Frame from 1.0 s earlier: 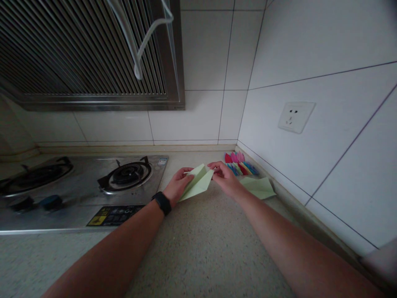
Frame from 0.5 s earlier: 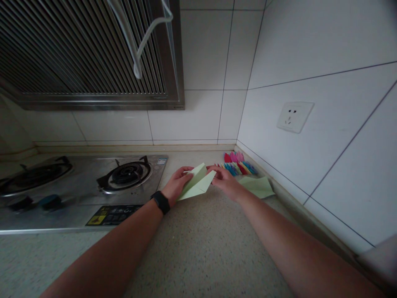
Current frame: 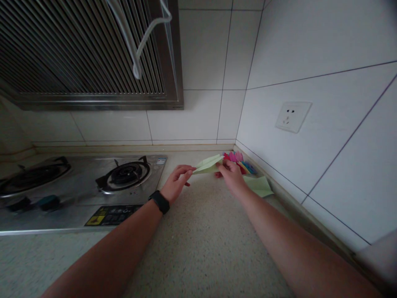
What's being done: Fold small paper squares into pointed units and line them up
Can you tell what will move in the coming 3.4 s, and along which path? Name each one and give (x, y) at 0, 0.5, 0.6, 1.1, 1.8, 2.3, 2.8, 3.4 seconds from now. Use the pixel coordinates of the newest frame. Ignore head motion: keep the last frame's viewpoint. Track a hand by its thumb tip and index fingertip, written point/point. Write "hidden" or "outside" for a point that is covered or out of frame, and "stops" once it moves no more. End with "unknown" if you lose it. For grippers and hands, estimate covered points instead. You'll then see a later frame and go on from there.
light green folded paper: (208, 165) (205, 165) (204, 165) (205, 172) (247, 177) (250, 183) (246, 186) (236, 188)
left hand: (191, 173)/(196, 170) (191, 174)/(192, 174) (190, 173)/(191, 174) (190, 173)/(190, 173) (194, 180)/(196, 179) (196, 184)/(198, 183) (196, 186)/(199, 185) (196, 190)/(199, 190)
right hand: (217, 164)/(216, 165) (215, 165)/(215, 166) (215, 165)/(216, 165) (214, 166)/(215, 161) (254, 160)/(251, 161) (263, 171)/(257, 171) (246, 179)/(240, 178) (243, 187)/(237, 185)

